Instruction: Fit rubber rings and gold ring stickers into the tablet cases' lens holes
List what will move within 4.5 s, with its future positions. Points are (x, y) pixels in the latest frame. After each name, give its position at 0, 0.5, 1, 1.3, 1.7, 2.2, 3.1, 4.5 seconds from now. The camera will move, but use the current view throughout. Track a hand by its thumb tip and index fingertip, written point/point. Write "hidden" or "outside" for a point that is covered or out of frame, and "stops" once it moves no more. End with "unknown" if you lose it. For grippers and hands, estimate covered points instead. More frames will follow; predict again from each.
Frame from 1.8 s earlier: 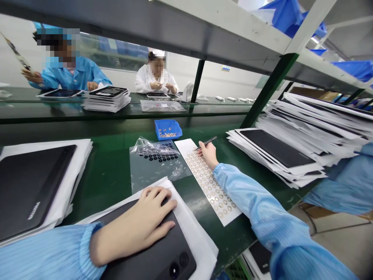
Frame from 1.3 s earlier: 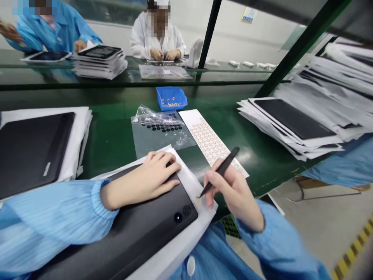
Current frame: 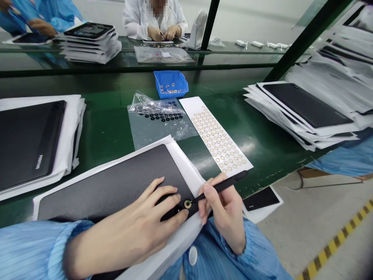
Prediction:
black tweezers: (221, 186) (225, 192) (225, 198) (225, 200) (228, 201) (246, 118) (157, 102) (173, 113)
clear plastic bag of black rubber rings: (160, 121) (160, 121) (160, 121) (160, 121) (160, 121) (160, 121) (156, 123) (155, 113)
gold ring sticker: (188, 204) (188, 204) (190, 201) (189, 202) (188, 205) (203, 140) hidden hidden
left hand: (177, 226)/(189, 214) (180, 224)/(190, 210) (178, 221)/(190, 204) (179, 224)/(189, 208) (178, 217)/(183, 211) (177, 220)/(183, 209) (131, 123)/(130, 123) (148, 133)/(138, 140)
right hand: (206, 182)/(206, 194) (206, 189)/(207, 198) (211, 195)/(212, 196) (209, 197)/(210, 199) (210, 200)/(210, 204) (218, 119)/(223, 126) (153, 109)/(157, 110) (175, 125)/(172, 122)

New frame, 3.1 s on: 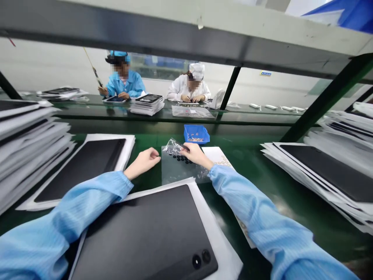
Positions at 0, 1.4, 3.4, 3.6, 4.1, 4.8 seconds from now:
black tweezers: (185, 148) (196, 157) (177, 150) (182, 146) (220, 221) (221, 232)
clear plastic bag of black rubber rings: (182, 163) (182, 156) (163, 149) (163, 151) (164, 154) (164, 154)
black rubber ring: hidden hidden hidden hidden (207, 239) (206, 248)
left hand: (164, 160)/(163, 161) (175, 171)/(166, 175) (173, 159)/(173, 163) (173, 170)/(168, 179) (178, 232)/(172, 248) (186, 242)/(177, 259)
right hand: (181, 152)/(184, 154) (197, 168)/(195, 165) (174, 158)/(175, 162) (175, 154)/(179, 157) (206, 233)/(210, 240) (208, 243)/(214, 254)

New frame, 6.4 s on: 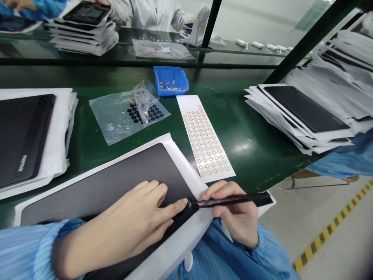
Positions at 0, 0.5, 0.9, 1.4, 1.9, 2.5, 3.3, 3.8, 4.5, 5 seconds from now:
black tweezers: (232, 200) (227, 192) (236, 141) (169, 91) (136, 108) (167, 130) (178, 113) (220, 105) (216, 99) (206, 102)
black tablet case on white paper: (111, 206) (111, 206) (111, 206) (111, 206) (111, 206) (118, 215) hidden hidden outside outside
left hand: (164, 214)/(187, 202) (165, 215)/(181, 208) (165, 215)/(179, 209) (169, 216)/(180, 208) (170, 220)/(179, 208) (143, 157)/(140, 149) unknown
right hand: (216, 208)/(214, 201) (212, 196)/(212, 194) (203, 145)/(209, 146) (157, 98)/(162, 100) (125, 120)/(131, 119) (160, 138)/(166, 139) (158, 117)/(171, 129) (209, 84)/(202, 120) (201, 96)/(205, 104) (197, 100)/(201, 103)

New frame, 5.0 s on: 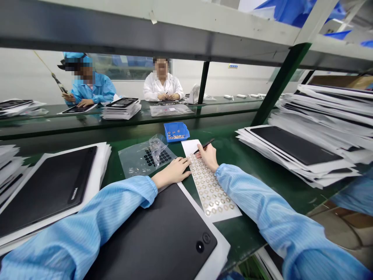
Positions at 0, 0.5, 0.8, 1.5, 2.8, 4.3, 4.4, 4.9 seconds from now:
black tweezers: (204, 146) (205, 142) (226, 195) (235, 222) (240, 230) (247, 236) (244, 233) (240, 233)
gold ring sticker: hidden (190, 149) (207, 218) (208, 237) stops
left hand: (190, 174)/(192, 165) (191, 173)/(192, 166) (187, 182)/(191, 176) (198, 257)/(211, 250) (199, 256)/(211, 243) (201, 256)/(204, 242) stops
right hand: (197, 145)/(200, 147) (195, 138)/(199, 146) (217, 189)/(220, 198) (226, 215)/(227, 226) (225, 224)/(226, 232) (232, 230)/(231, 237) (230, 228)/(228, 235) (225, 227)/(224, 236)

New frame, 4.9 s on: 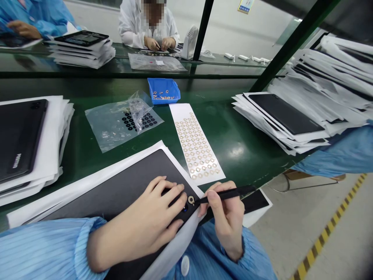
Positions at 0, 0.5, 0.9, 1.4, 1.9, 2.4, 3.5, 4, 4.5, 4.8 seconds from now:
right hand: (211, 190)/(210, 197) (211, 189)/(210, 198) (212, 186)/(210, 194) (207, 185)/(207, 196) (210, 185)/(207, 195) (207, 184)/(207, 193) (206, 184)/(210, 193) (209, 184)/(212, 192) (207, 186)/(209, 195) (205, 187)/(207, 195)

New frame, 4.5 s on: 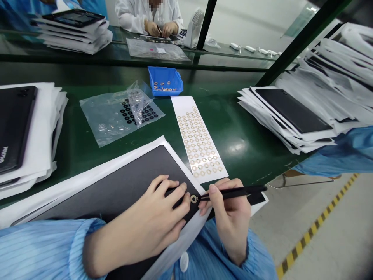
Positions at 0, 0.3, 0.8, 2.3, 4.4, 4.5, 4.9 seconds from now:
black tweezers: (233, 193) (232, 195) (228, 189) (234, 222) hidden hidden (236, 206)
left hand: (187, 217)/(189, 203) (187, 217)/(189, 203) (187, 216)/(188, 203) (189, 209)/(183, 228) (170, 195)/(182, 191) stops
right hand: (212, 186)/(214, 196) (209, 187)/(212, 196) (208, 182)/(212, 194) (208, 230)/(206, 217) unknown

